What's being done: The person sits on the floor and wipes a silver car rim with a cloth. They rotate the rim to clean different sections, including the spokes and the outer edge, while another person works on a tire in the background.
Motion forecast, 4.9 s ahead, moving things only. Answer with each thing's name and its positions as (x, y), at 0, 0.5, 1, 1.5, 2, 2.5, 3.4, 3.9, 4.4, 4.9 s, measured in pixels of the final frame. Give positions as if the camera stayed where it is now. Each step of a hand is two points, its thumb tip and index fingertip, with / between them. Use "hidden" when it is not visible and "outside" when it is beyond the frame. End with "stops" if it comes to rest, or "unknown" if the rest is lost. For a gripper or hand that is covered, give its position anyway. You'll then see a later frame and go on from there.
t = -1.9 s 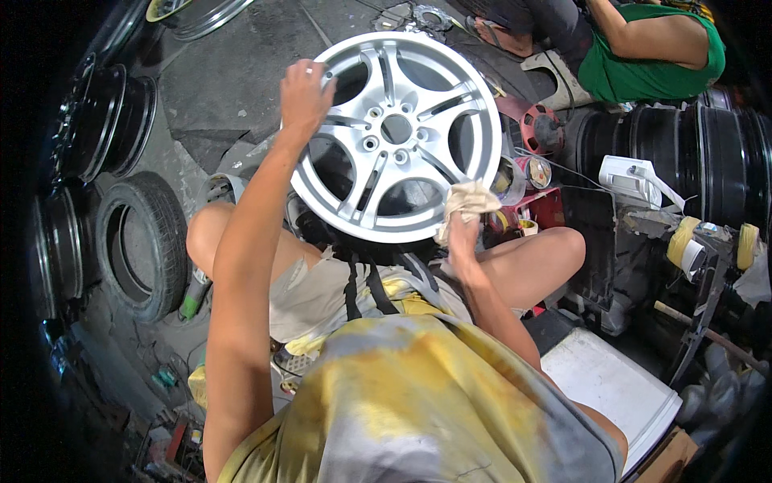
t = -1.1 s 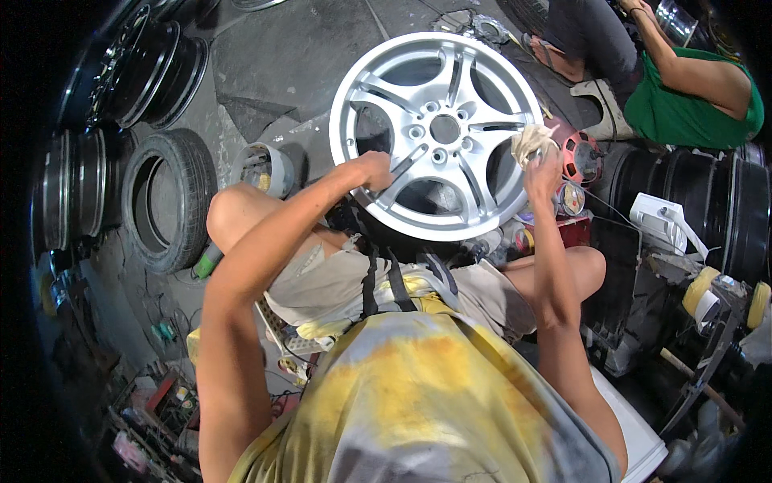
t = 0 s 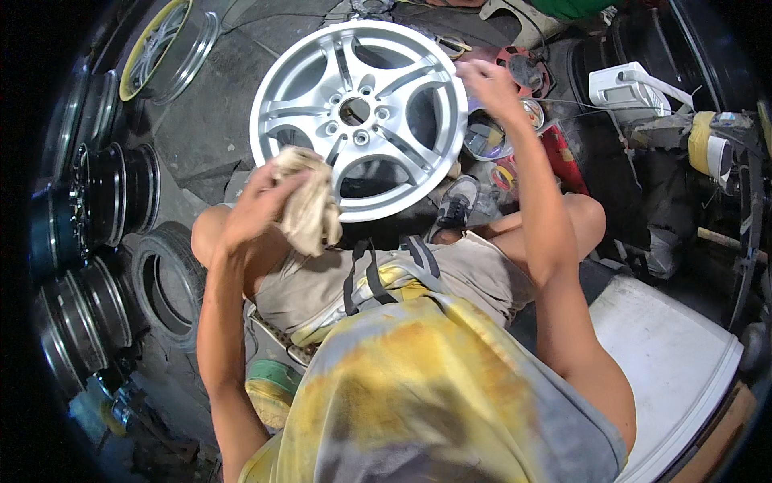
beige wiping cloth: (306, 199) (315, 304) (331, 285) (342, 283) (341, 289) stops
left hand: (302, 176)/(314, 164) (303, 276)/(308, 267) (332, 265)/(335, 259) (346, 262)/(351, 255) (341, 270)/(343, 262) (337, 273)/(341, 264) (342, 272)/(344, 265) (350, 273)/(354, 266) stops
right hand: (455, 78)/(450, 81) (478, 129)/(486, 124) (483, 131)/(488, 130) (488, 148)/(486, 139) (498, 125)/(502, 124) (489, 132)/(496, 129) (482, 135)/(486, 136) (502, 127)/(499, 124) (503, 125)/(501, 121) (503, 119)/(502, 113)

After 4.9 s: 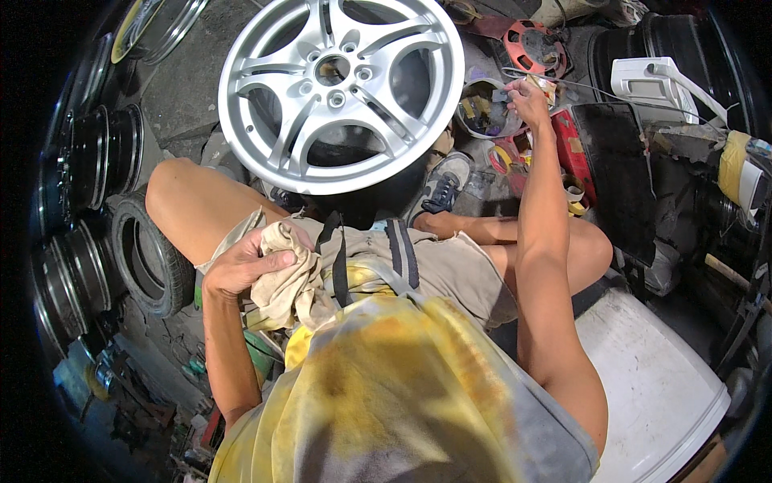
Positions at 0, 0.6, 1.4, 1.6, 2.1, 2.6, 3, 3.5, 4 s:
small gray sandpaper piece: (501, 95) (498, 84) (491, 100) (487, 104) (493, 100) stops
right hand: (507, 94)/(506, 87) (504, 87)/(510, 87) (488, 99)/(486, 95) (491, 103)/(489, 96) (475, 108)/(484, 102) (497, 106)/(496, 99) (479, 111)/(485, 102) (493, 99)/(497, 99) (497, 90)/(501, 93)

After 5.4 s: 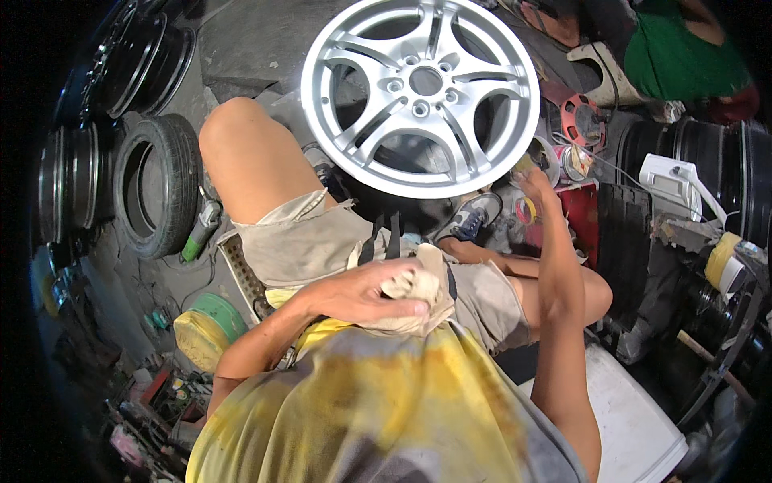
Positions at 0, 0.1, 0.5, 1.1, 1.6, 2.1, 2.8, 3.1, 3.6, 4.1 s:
beige wiping cloth: (416, 290) (388, 262) (413, 212) (463, 143) (456, 159) (447, 157) (427, 147) (421, 149) (350, 79) (306, 48)
small gray sandpaper piece: hidden hidden (544, 174) (513, 191) hidden hidden (437, 194) (440, 164) (445, 116) (437, 112)
left hand: (418, 310)/(430, 289) (402, 259)/(422, 244) (339, 162)/(426, 171) (469, 150)/(478, 142) (460, 156)/(453, 167) (449, 161)/(445, 145) (412, 130)/(424, 146) (420, 138)/(422, 161) (336, 27)/(348, 72) outside/(306, 4)
right hand: (516, 174)/(520, 175) (523, 174)/(526, 171) (545, 171)/(548, 170) (522, 188)/(517, 182) (462, 194)/(441, 175) (456, 173)/(441, 157) (449, 174)/(437, 165) (432, 179)/(415, 173) (454, 138)/(453, 125) (430, 120)/(439, 116)

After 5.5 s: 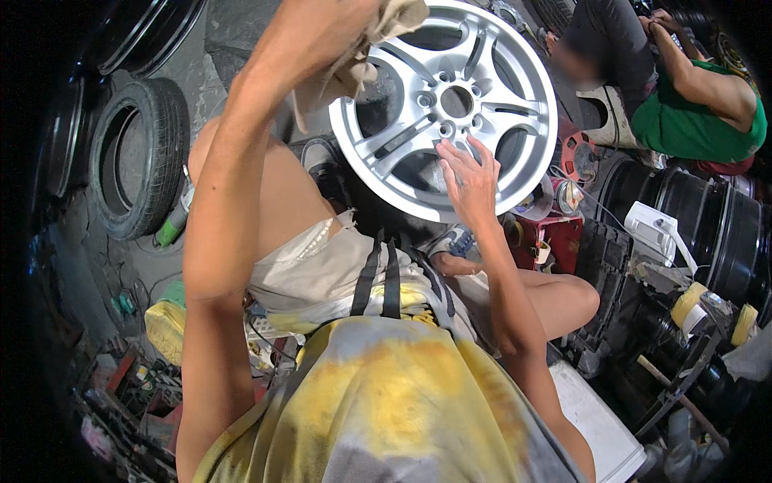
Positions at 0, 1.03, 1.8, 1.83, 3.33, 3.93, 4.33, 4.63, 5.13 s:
beige wiping cloth: (356, 60) (366, 58) (419, 101) (421, 103) (410, 120) (426, 130) (428, 126) (437, 127) (464, 113)
small gray sandpaper piece: (439, 145) (454, 140) (481, 152) (482, 152) hidden hidden hidden hidden (550, 158)
left hand: outside/(374, 7) outside/(375, 20) (444, 133)/(459, 109) (445, 140)/(460, 115) (447, 149)/(454, 128) (460, 164)/(476, 136) (460, 165)/(477, 136) (476, 158)/(488, 133) (465, 147)/(488, 130)
right hand: (443, 159)/(440, 144) (460, 153)/(460, 139) (492, 162)/(490, 152) (502, 163)/(500, 153) (497, 151)/(493, 135) (499, 146)/(497, 129) (503, 143)/(501, 127) (517, 164)/(513, 150) (555, 163)/(547, 156)

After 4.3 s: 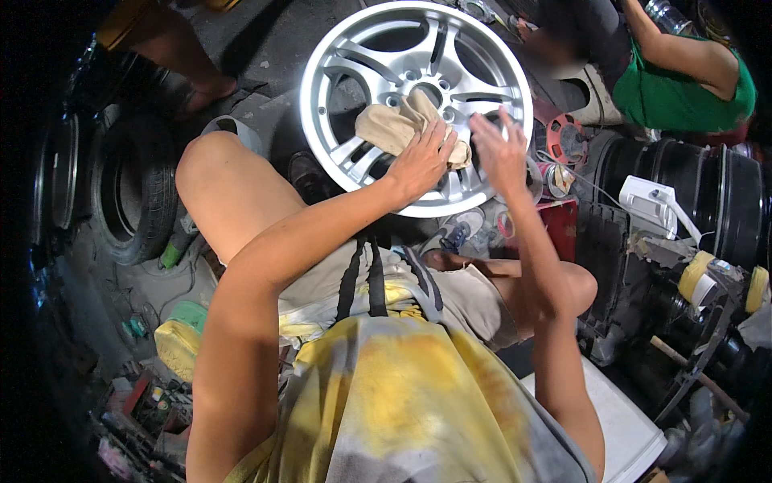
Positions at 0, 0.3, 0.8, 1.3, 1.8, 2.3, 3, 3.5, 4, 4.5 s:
beige wiping cloth: (404, 128) (414, 128) (438, 111) (346, 41) (382, 50) (367, 144) (405, 180) (398, 180) (403, 176) (400, 170)
small gray sandpaper piece: hidden hidden (529, 143) (505, 165) (482, 186) (495, 104) (443, 110) (440, 103) (436, 97) (431, 89)
left hand: (440, 162)/(454, 131) (455, 154)/(465, 127) (444, 144)/(465, 124) (354, 47)/(360, 36) (397, 49)/(379, 50) (361, 151)/(361, 144) (380, 185)/(384, 177) (369, 185)/(379, 177) (377, 181)/(381, 175) (374, 175)/(376, 166)
right hand: (481, 135)/(477, 119) (497, 154)/(492, 141) (535, 148)/(527, 142) (533, 175)/(532, 178) (485, 180)/(476, 184) (499, 104)/(499, 96) (454, 122)/(447, 109) (435, 105)/(424, 96) (426, 103)/(414, 96) (437, 96)/(428, 89)

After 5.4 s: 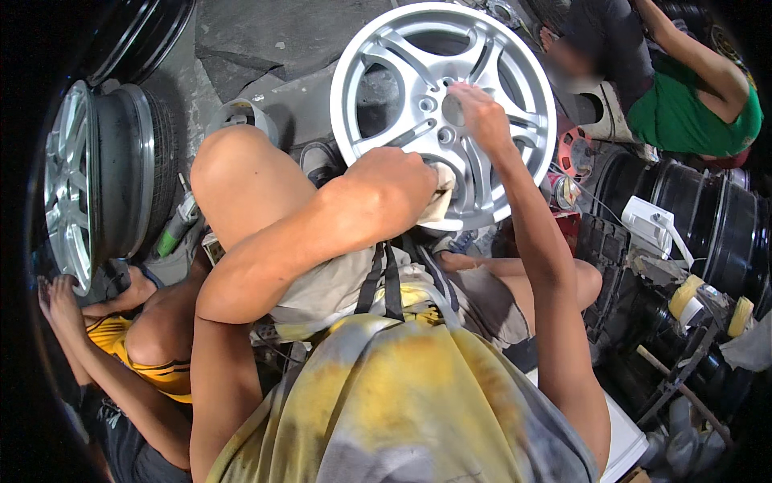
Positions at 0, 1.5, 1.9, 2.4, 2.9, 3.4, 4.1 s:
beige wiping cloth: (438, 193) (454, 228) (448, 239) (442, 230) (436, 170) (402, 142) (426, 129)
small gray sandpaper piece: hidden hidden (430, 126) (443, 140) (455, 155) (475, 163) (478, 165)
left hand: (417, 196)/(410, 190) (422, 237)/(417, 232) (420, 243)/(418, 237) (414, 241)/(414, 234) (415, 181)/(414, 173) (443, 169)/(448, 144) (437, 154)/(444, 131)
right hand: (467, 112)/(454, 96) (435, 161)/(431, 143) (437, 155)/(432, 135) (449, 155)/(449, 148) (464, 170)/(459, 152) (486, 179)/(478, 169) (486, 180)/(480, 168)

